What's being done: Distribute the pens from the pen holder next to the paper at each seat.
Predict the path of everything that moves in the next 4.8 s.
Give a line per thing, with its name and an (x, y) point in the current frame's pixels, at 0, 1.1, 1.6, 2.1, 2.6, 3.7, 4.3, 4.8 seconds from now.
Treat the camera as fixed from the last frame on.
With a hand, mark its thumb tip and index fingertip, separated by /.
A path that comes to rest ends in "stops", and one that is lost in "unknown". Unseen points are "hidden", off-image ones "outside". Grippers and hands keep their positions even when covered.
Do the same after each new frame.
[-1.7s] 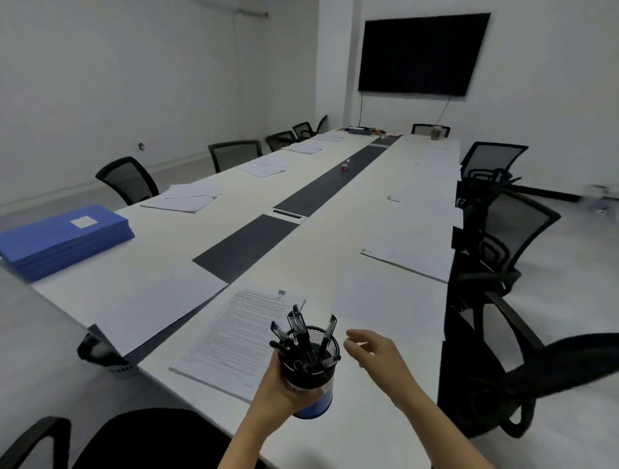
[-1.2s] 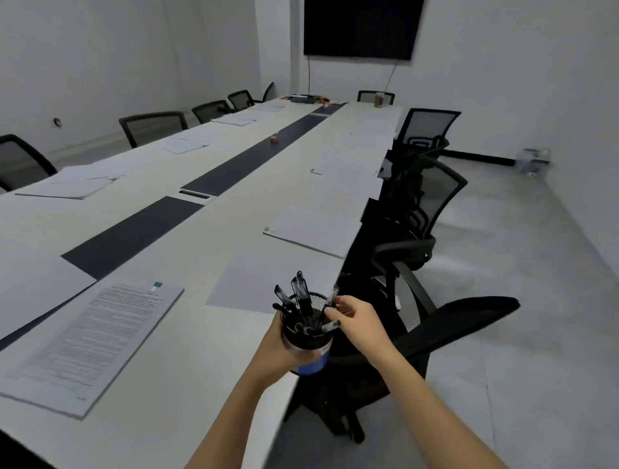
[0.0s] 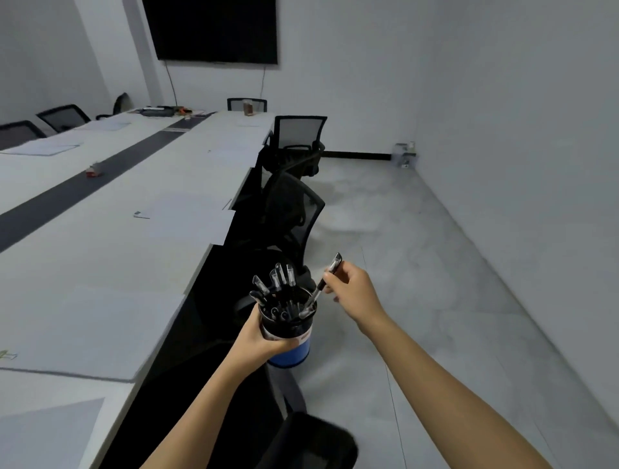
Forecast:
black mesh pen holder with blue label: (287, 329) (263, 274) (155, 323) (160, 297) (244, 202) (342, 153) (302, 145) (285, 141)
black-capped clear pen: (322, 282) (305, 237) (204, 287) (148, 278) stops
black-capped clear pen: hidden hidden hidden hidden (245, 199) (357, 136) (319, 128) (293, 134)
left hand: (305, 339)/(287, 296) (285, 270)/(248, 262) (175, 305)/(133, 318) (177, 284)/(140, 292) (259, 198)/(234, 193) (352, 151)/(335, 144) (311, 143)/(295, 139) (293, 138)/(274, 138)
right hand: (323, 273)/(323, 277) (301, 221)/(295, 223) (211, 278)/(195, 272) (176, 259)/(167, 259) (261, 191)/(249, 189) (360, 128)/(361, 128) (327, 117)/(326, 119) (297, 125)/(296, 121)

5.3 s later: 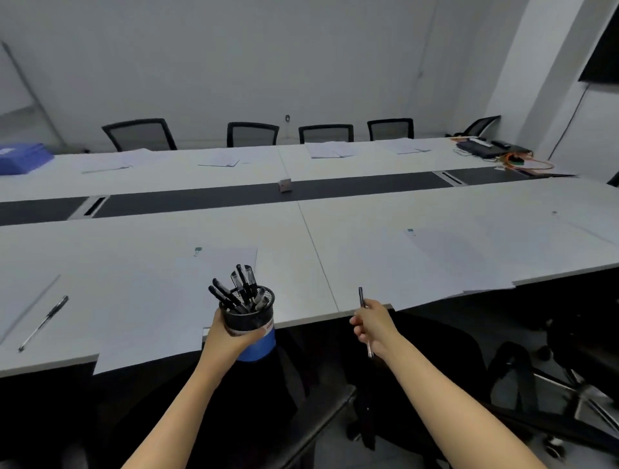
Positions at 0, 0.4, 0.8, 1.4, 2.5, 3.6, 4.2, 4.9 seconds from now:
black mesh pen holder with blue label: (251, 325) (211, 308) (255, 294) (454, 305) outside (534, 270) (557, 274) outside
black-capped clear pen: (365, 322) (311, 292) (271, 283) (271, 283) (271, 283) (271, 283) hidden hidden
black-capped clear pen: hidden hidden hidden (461, 298) outside (509, 267) (492, 262) (492, 262)
left hand: (270, 330)/(248, 299) (228, 308)/(207, 289) (271, 295)/(255, 277) (481, 320)/(453, 280) outside (563, 272)/(513, 256) (588, 277)/(536, 256) outside
right hand: (360, 319)/(360, 301) (308, 297)/(305, 277) (321, 291)/(318, 275) (478, 309)/(478, 287) outside (536, 255)/(522, 243) (567, 257)/(551, 250) outside

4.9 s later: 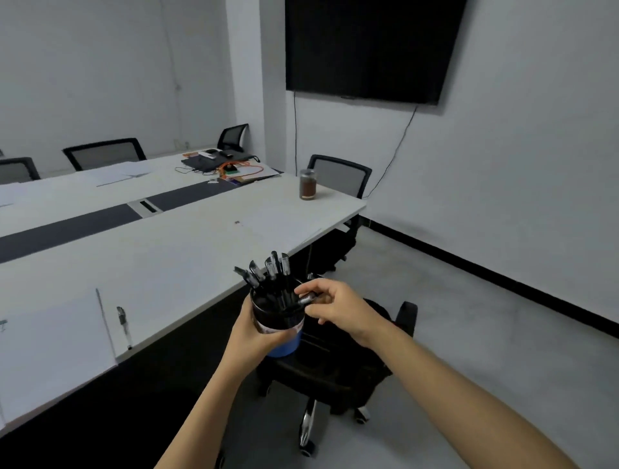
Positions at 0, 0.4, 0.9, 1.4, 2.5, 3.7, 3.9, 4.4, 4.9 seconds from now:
black mesh pen holder with blue label: (280, 321) (453, 301) (496, 258) (498, 238) (379, 204) (388, 170) (408, 161) (405, 148) (377, 139)
black-capped clear pen: (305, 301) (515, 286) (543, 230) (536, 205) (402, 190) (367, 175) hidden hidden hidden
left hand: (299, 332)/(278, 292) (476, 318)/(449, 280) (508, 269)/(504, 242) (514, 244)/(501, 225) (393, 202)/(367, 202) (396, 170)/(379, 165) (414, 162)/(402, 154) (409, 152)/(404, 142) (381, 141)/(375, 134)
right hand: (304, 309)/(292, 294) (479, 292)/(478, 283) (522, 243)/(522, 235) (522, 213)/(520, 212) (384, 200)/(375, 197) (384, 160)/(378, 160) (404, 152)/(401, 151) (403, 142)/(401, 139) (373, 135)/(371, 133)

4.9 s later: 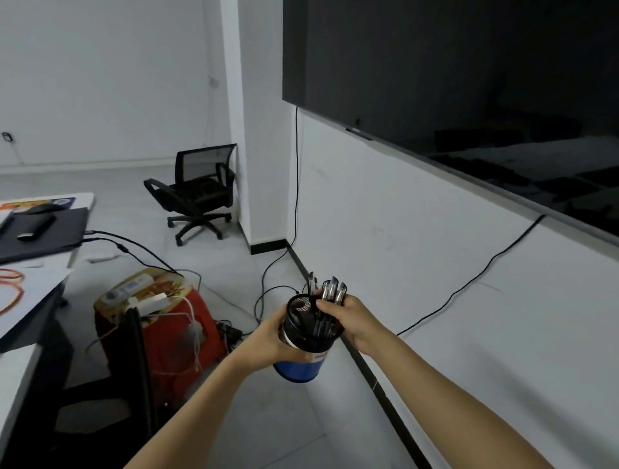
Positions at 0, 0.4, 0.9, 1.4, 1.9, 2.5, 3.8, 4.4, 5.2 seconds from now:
black mesh pen holder with blue label: (307, 339) (290, 272) (265, 230) (228, 186) (206, 157) (148, 147) outside outside outside
left hand: (315, 360)/(314, 309) (296, 284)/(291, 253) (275, 233)/(261, 221) (235, 186)/(225, 180) (213, 157)/(201, 152) (155, 146)/(139, 144) (6, 125)/outside outside outside
right hand: (315, 303)/(309, 294) (294, 250)/(286, 250) (263, 222)/(259, 219) (228, 176)/(222, 173) (201, 150)/(196, 149) (138, 142)/(134, 141) outside outside outside

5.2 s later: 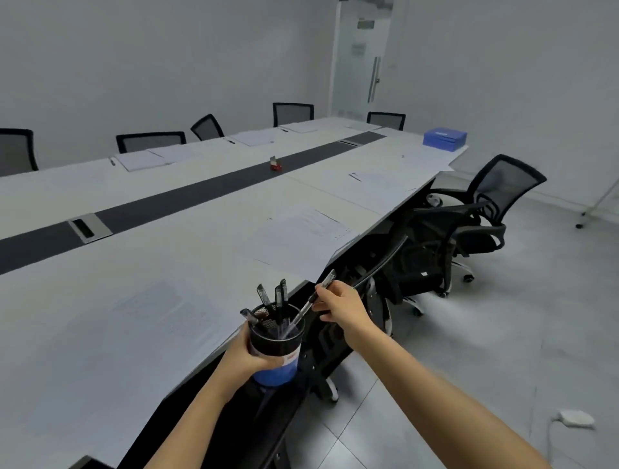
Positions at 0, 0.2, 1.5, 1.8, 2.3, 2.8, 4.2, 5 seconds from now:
black mesh pen holder with blue label: (276, 346) (260, 317) (225, 297) (292, 277) (413, 251) (446, 238) (334, 198) (391, 187)
black-capped clear pen: (309, 304) (301, 269) hidden (216, 288) (216, 288) (216, 288) (216, 288) hidden
black-capped clear pen: hidden hidden hidden (294, 256) (412, 236) (452, 227) (340, 213) (340, 213)
left hand: (295, 373)/(281, 321) (278, 328)/(263, 296) (244, 300)/(222, 279) (305, 284)/(291, 259) (424, 259)/(414, 232) (457, 246)/(446, 225) (348, 197)/(327, 193) (402, 190)/(391, 179)
right hand: (319, 286)/(314, 291) (311, 248)/(306, 252) (235, 261)/(231, 263) (291, 254)/(290, 255) (418, 228)/(413, 228) (468, 209)/(467, 208) (349, 193)/(344, 191) (396, 173)/(393, 172)

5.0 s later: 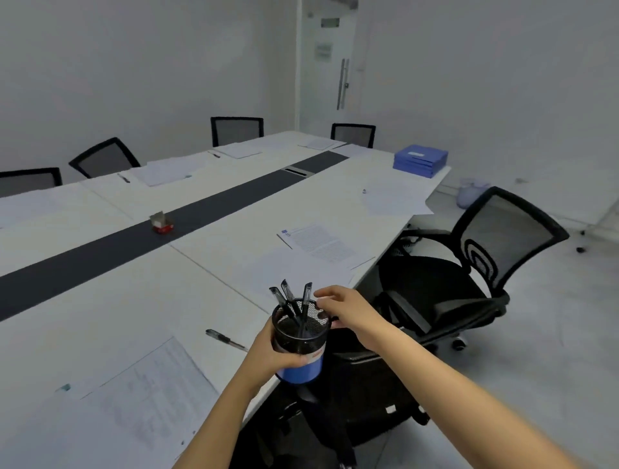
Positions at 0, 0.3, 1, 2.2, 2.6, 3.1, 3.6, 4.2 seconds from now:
black mesh pen holder with blue label: (300, 342) (425, 341) (599, 339) (417, 245) (404, 235) (401, 244) (436, 233) (555, 218)
black-capped clear pen: hidden (420, 311) (581, 315) (439, 232) (395, 242) (362, 242) stops
left hand: (318, 360)/(305, 313) (443, 363)/(427, 312) outside/(594, 316) (436, 247)/(410, 234) (427, 230)/(386, 232) (419, 241)/(385, 239) (453, 232)/(422, 222) (572, 220)/(541, 204)
right hand: (316, 300)/(311, 295) (427, 302)/(422, 299) (596, 305)/(598, 303) (442, 209)/(435, 207) (398, 229)/(388, 225) (382, 223)/(371, 221) (420, 211)/(413, 212) (537, 204)/(529, 202)

